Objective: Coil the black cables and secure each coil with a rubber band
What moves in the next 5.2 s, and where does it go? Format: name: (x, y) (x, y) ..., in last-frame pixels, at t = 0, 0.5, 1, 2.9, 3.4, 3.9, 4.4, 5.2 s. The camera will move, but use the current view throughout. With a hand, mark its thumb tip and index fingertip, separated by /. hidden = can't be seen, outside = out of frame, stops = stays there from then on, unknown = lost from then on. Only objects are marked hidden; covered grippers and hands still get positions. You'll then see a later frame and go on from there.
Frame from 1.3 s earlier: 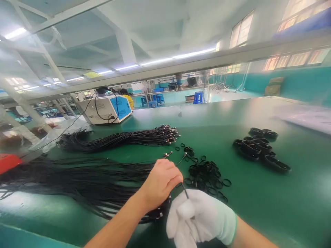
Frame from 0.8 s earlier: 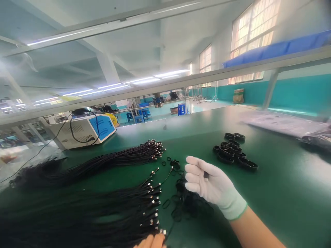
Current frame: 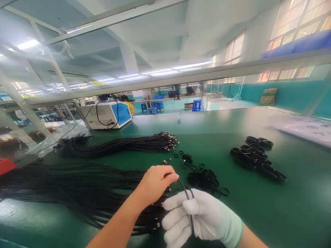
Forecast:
black cable: (189, 203) (186, 216) (189, 208) (171, 227) (183, 202) (174, 226) (175, 234) (180, 237)
left hand: (176, 177)/(174, 188) (178, 222)/(173, 228) unknown
right hand: (189, 206)/(170, 208) (184, 201)/(173, 203) (191, 197)/(181, 194) (174, 216)/(162, 208) (178, 191)/(171, 182) (166, 229)/(157, 230) (172, 228)/(159, 236) outside

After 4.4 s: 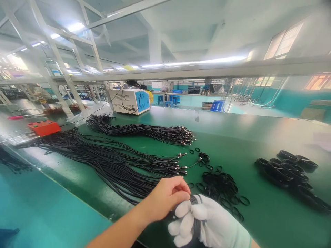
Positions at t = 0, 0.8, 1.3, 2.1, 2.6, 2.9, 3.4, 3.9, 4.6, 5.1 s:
black cable: (196, 217) (203, 221) (209, 236) (198, 216) (199, 202) (197, 198) (203, 199) (201, 202) (231, 179) (230, 182)
left hand: (188, 196)/(190, 197) (188, 216)/(200, 212) (199, 225)/(214, 214) (189, 202)/(203, 209) (189, 191)/(191, 183) (190, 189)/(190, 186) (195, 204)/(196, 201) (189, 192)/(194, 196) (198, 183)/(197, 186) (201, 175)/(196, 182)
right hand: (197, 211)/(182, 214) (203, 243)/(188, 237) outside (191, 224)/(184, 200) (194, 203)/(187, 204) (190, 201)/(184, 202) (198, 191)/(191, 195) (194, 208)/(187, 204) (220, 174)/(216, 169) (235, 196)/(215, 182)

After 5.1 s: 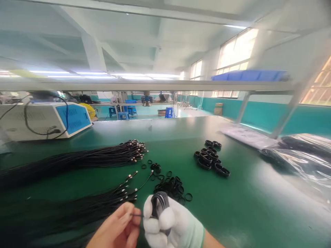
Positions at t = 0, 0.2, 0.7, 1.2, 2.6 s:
black cable: (161, 208) (159, 216) (153, 220) (146, 229) (141, 225)
black rubber band: (137, 216) (138, 221) (143, 234) (139, 241) (141, 221)
right hand: (161, 228)/(149, 215) outside/(148, 242) outside/(140, 205) (143, 244)/(137, 232) (135, 240)/(134, 212)

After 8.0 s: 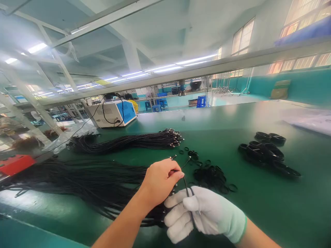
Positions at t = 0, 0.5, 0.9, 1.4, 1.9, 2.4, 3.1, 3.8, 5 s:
black cable: (189, 198) (195, 199) (191, 207) (187, 217) (194, 193) (181, 234) (188, 195) (178, 221) (181, 231)
left hand: (180, 171)/(180, 177) (182, 212)/(179, 217) (173, 186)/(178, 192) (182, 211)/(176, 208) (164, 194)/(169, 196) (174, 215)/(173, 214) (173, 216)/(177, 222) (176, 211)/(174, 209) (170, 229)/(177, 224)
right hand: (188, 202)/(170, 206) (191, 185)/(182, 186) (195, 202)/(173, 192) (183, 213)/(176, 218) (196, 182)/(189, 182) (180, 240)/(170, 238) (185, 180)/(177, 175) (171, 224)/(164, 223) outside

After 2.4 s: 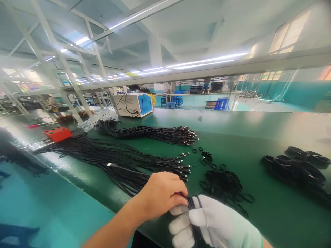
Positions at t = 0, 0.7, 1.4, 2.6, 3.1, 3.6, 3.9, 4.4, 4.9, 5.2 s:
black cable: (194, 217) (202, 188) (191, 207) (194, 215) (194, 234) (190, 219) (190, 211) (195, 198) (193, 195) (191, 195)
left hand: (188, 201)/(186, 200) (184, 203)/(187, 209) (189, 198)/(187, 196) (183, 212)/(190, 208) (190, 226)/(198, 217) (183, 204)/(198, 208) (183, 200)/(196, 206) (188, 190)/(191, 181) (188, 189)/(187, 184) (184, 189)/(183, 186)
right hand: (196, 220)/(184, 217) (202, 173)/(193, 167) (186, 207)/(177, 205) (191, 236)/(180, 234) unknown

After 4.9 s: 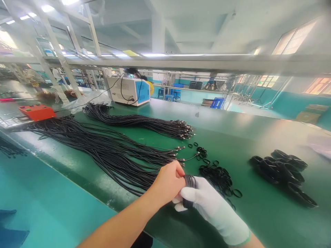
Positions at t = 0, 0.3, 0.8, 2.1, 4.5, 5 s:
black cable: (189, 191) (187, 191) (191, 191) (189, 193) hidden (196, 191)
black rubber band: hidden hidden hidden hidden (192, 190) (185, 190)
left hand: (183, 184)/(183, 178) (178, 184)/(179, 180) (181, 180)/(184, 178) (176, 180)/(183, 181) (197, 214)/(197, 180) (177, 185)/(182, 193)

